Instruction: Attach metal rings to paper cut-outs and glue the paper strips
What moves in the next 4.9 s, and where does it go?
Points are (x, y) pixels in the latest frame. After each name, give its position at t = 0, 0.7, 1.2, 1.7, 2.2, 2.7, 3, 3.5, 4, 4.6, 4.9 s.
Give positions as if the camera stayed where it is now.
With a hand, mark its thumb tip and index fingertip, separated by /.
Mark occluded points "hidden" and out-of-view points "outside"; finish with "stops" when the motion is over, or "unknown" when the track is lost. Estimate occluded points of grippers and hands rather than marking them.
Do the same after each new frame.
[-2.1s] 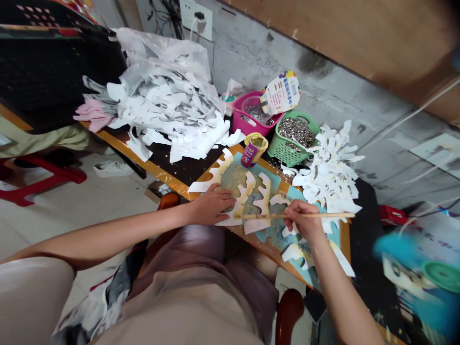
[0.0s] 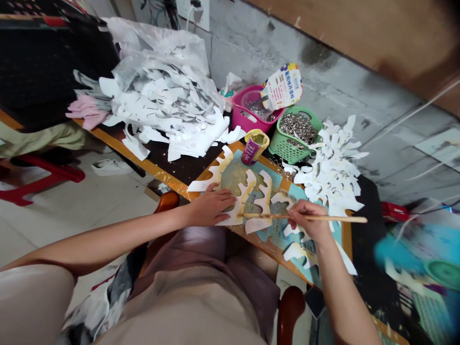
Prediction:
wooden glue brush: (302, 218) (301, 222) (301, 215) (304, 211) (303, 206) (300, 208) (304, 208) (293, 217) (296, 207) (304, 203) (304, 206)
left hand: (230, 215)/(235, 207) (230, 215)/(236, 207) (230, 215)/(236, 207) (230, 215)/(236, 206) (230, 214)/(236, 208) (239, 199)/(239, 199) (243, 189)/(251, 180) (243, 189)/(249, 178) (243, 190)/(250, 178) (239, 187)/(250, 179) (239, 187)/(249, 179)
right hand: (290, 209)/(293, 216) (291, 218)/(298, 224) (289, 210)/(294, 216) (292, 208)/(296, 213) (291, 201)/(294, 205) (288, 201)/(291, 205) (290, 201)/(292, 203) (281, 205)/(283, 210) (286, 199)/(289, 205) (291, 194)/(296, 201) (292, 196)/(297, 203)

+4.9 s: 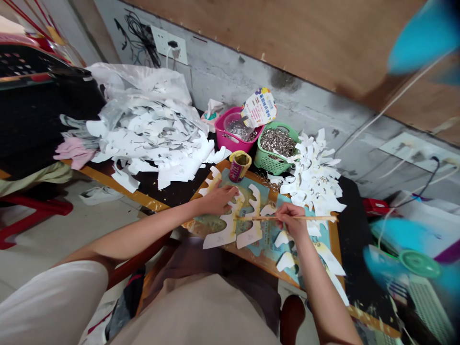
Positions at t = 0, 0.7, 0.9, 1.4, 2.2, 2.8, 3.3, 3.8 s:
wooden glue brush: (287, 218) (286, 221) (292, 218) (290, 219) (280, 232) (285, 226) (279, 240) (282, 247)
left hand: (229, 206)/(238, 196) (229, 206)/(238, 196) (230, 206)/(238, 197) (229, 206)/(237, 196) (229, 212)/(235, 208) (219, 242)/(219, 244) (218, 242)/(220, 243) (212, 240)/(217, 240)
right hand: (276, 211)/(281, 216) (275, 216)/(280, 221) (284, 214)/(287, 220) (281, 216)/(284, 221) (272, 229)/(277, 233) (277, 221)/(280, 225) (272, 236)/(276, 241) (276, 243)/(279, 248)

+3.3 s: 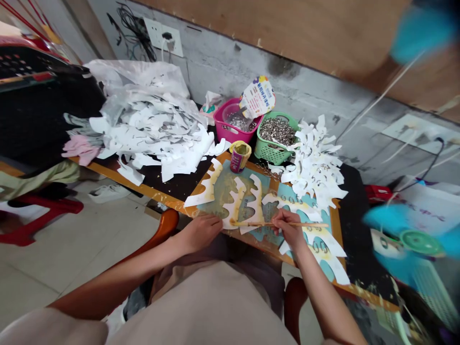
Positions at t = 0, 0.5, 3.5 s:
wooden glue brush: (280, 224) (284, 231) (222, 178)
white glued paper cut-out: (234, 208) (233, 208) (217, 217)
bunch of grey cut-outs: (81, 126) (81, 126) outside
left hand: (222, 228)/(224, 230) (216, 227)/(221, 227) outside
right hand: (273, 222)/(278, 226) (277, 227)/(281, 232) (214, 204)/(217, 184)

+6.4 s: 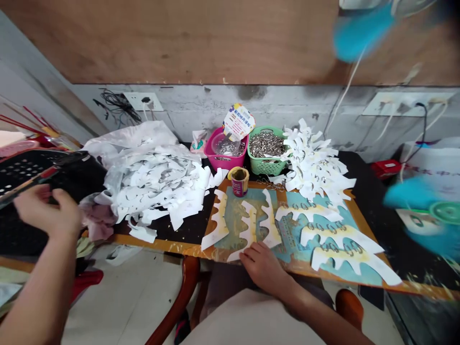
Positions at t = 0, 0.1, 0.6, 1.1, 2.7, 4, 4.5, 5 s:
white glued paper cut-out: (219, 221) (219, 221) (219, 220) (208, 213) stops
white glued paper cut-out: (250, 230) (249, 229) (241, 234) (229, 244) (192, 154) (232, 212) stops
white glued paper cut-out: (270, 220) (270, 220) (270, 220) (270, 220) (270, 220) (269, 217) (257, 206) (257, 206)
left hand: (84, 193)/(69, 191) (131, 207)/(120, 201) (213, 243)/(214, 236) (189, 237)/(192, 227) (116, 213)/(87, 193) (259, 250)/(263, 250) (246, 238)/(250, 227) (312, 248)/(309, 259)
right hand: (244, 260)/(241, 258) (239, 257)/(236, 253) (224, 276)/(223, 275) (209, 294)/(209, 289) (280, 107)/(279, 103) (265, 187)/(264, 187) (301, 195)/(304, 199) (324, 269)/(317, 268)

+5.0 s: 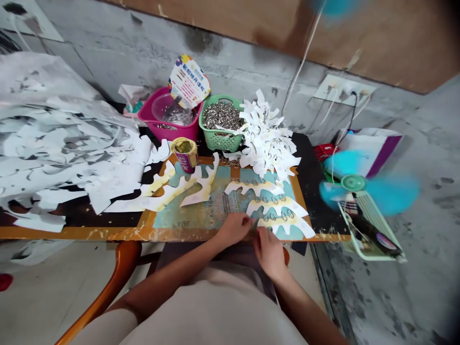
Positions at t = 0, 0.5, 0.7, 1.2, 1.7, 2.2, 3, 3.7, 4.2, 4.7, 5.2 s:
paper strip with metal rings: (285, 223) (247, 220) (247, 221) (244, 219) (233, 220) (220, 218) (204, 217) (196, 215) (192, 212) (189, 212) (186, 211)
paper strip with metal rings: (277, 204) (263, 205) (264, 206) (262, 204) (270, 207) (276, 208) stops
left hand: (253, 220)/(250, 229) (224, 221)/(225, 224) (223, 221)/(225, 223) (219, 225)/(221, 225) (209, 224)/(212, 224) (207, 224)/(210, 219) (207, 226)/(202, 219) (206, 226)/(201, 219) (202, 218)/(199, 216) (197, 216)/(187, 208) (200, 216)/(197, 221)
right hand: (260, 236)/(255, 235) (270, 219)/(273, 213) (272, 214)/(285, 207) (271, 207)/(272, 211) (288, 212)/(292, 216) (243, 214)/(240, 214) (217, 217)/(213, 217) (215, 217)/(212, 212) (215, 216)/(212, 216) (209, 215)/(216, 209) (211, 214)/(213, 210)

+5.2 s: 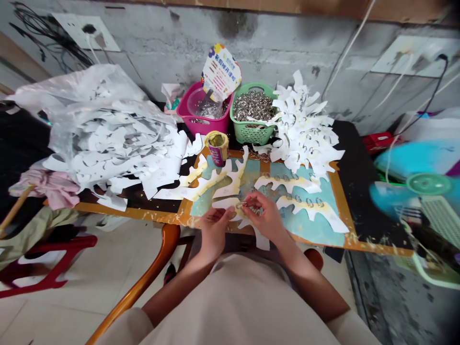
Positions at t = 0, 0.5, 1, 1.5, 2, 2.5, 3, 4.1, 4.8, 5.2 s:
paper strip with metal rings: (241, 210) (241, 207) (288, 214) (251, 217) (254, 220) (254, 219) (254, 219) (252, 219) stops
left hand: (233, 209)/(230, 213) (235, 204)/(234, 209) (279, 231)/(277, 204) (242, 221)/(237, 207) (249, 215)/(251, 214) (250, 216)/(246, 218) (248, 218)/(252, 218) (241, 215)/(247, 216) (240, 230)/(248, 222) (240, 231)/(246, 221)
right hand: (244, 208)/(246, 204) (245, 203)/(243, 201) (301, 213)/(298, 213) (251, 213)/(249, 213) (255, 220)/(253, 221) (256, 217)/(255, 218) (263, 224)/(254, 216) (256, 229)/(248, 218) (252, 223)/(252, 224) (245, 214)/(246, 213)

